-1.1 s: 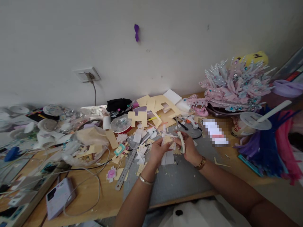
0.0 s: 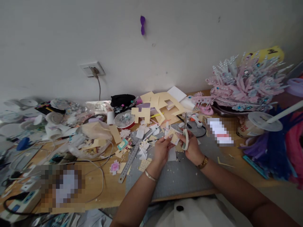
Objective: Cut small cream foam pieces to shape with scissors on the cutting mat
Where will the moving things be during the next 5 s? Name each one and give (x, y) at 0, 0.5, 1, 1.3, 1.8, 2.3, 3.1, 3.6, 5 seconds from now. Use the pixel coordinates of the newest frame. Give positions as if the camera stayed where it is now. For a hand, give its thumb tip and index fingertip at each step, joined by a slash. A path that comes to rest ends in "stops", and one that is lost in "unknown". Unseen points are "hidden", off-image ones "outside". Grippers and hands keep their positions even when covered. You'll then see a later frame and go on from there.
white-handled scissors: (186, 132) (190, 141) (189, 149) (188, 149) (186, 153) (185, 153) (184, 153) (185, 153) (182, 165)
small cream foam piece: (173, 137) (162, 131) (164, 132) (165, 132) (165, 132) (166, 133) (166, 133) (166, 133) (164, 133)
left hand: (173, 136)/(173, 136) (161, 130)/(161, 130) (163, 131)/(162, 132) (164, 131)/(162, 132) (163, 130)/(162, 131) (165, 131)/(164, 132) (165, 131)/(164, 132) (165, 131)/(164, 133) (163, 132)/(161, 134)
right hand: (176, 134)/(181, 131) (186, 141)/(184, 142) (185, 153)/(183, 152) (186, 154)/(184, 153) (183, 153)/(179, 155) (182, 153)/(178, 156) (183, 152)/(178, 155) (183, 155)/(179, 156) (184, 175)/(177, 168)

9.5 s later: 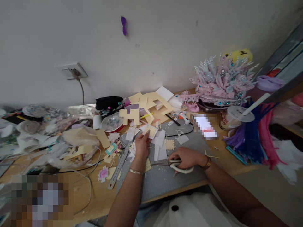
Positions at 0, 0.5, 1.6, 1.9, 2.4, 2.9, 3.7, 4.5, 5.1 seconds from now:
white-handled scissors: (173, 164) (172, 164) (173, 159) (171, 153) (170, 149) (170, 148) (174, 150) stops
right hand: (176, 169)/(169, 166) (177, 169)/(169, 165) (173, 170)/(169, 162) (171, 165)/(168, 152) (169, 159)/(168, 148) (169, 158)/(169, 148) (172, 159)/(169, 151) stops

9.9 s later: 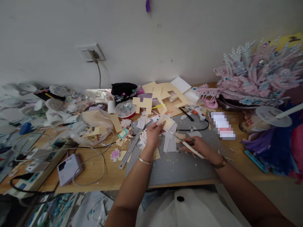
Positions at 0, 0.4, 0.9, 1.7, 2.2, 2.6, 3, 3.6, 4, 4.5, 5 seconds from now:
white-handled scissors: (186, 144) (186, 144) (185, 144) (186, 144) (209, 127) (223, 125) (227, 120) (210, 136) (198, 146) stops
right hand: (181, 150)/(177, 145) (181, 150)/(178, 145) (180, 150)/(178, 146) (182, 151)/(179, 145) (204, 127)/(206, 124) (225, 128)/(227, 124) (227, 124)/(232, 120) unknown

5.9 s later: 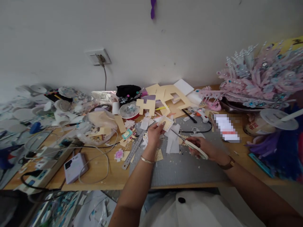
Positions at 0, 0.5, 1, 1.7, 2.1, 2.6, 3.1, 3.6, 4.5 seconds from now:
white-handled scissors: (188, 143) (188, 145) (190, 147) (185, 141) (184, 140) (183, 142) (183, 145) (183, 145) (182, 147)
right hand: (188, 148)/(183, 143) (188, 149)/(183, 145) (189, 157)/(183, 146) (183, 150)/(179, 145) (182, 147)/(181, 144) (181, 147)/(178, 145) (182, 153)/(178, 146) (182, 151)/(178, 147) (181, 154)/(176, 147)

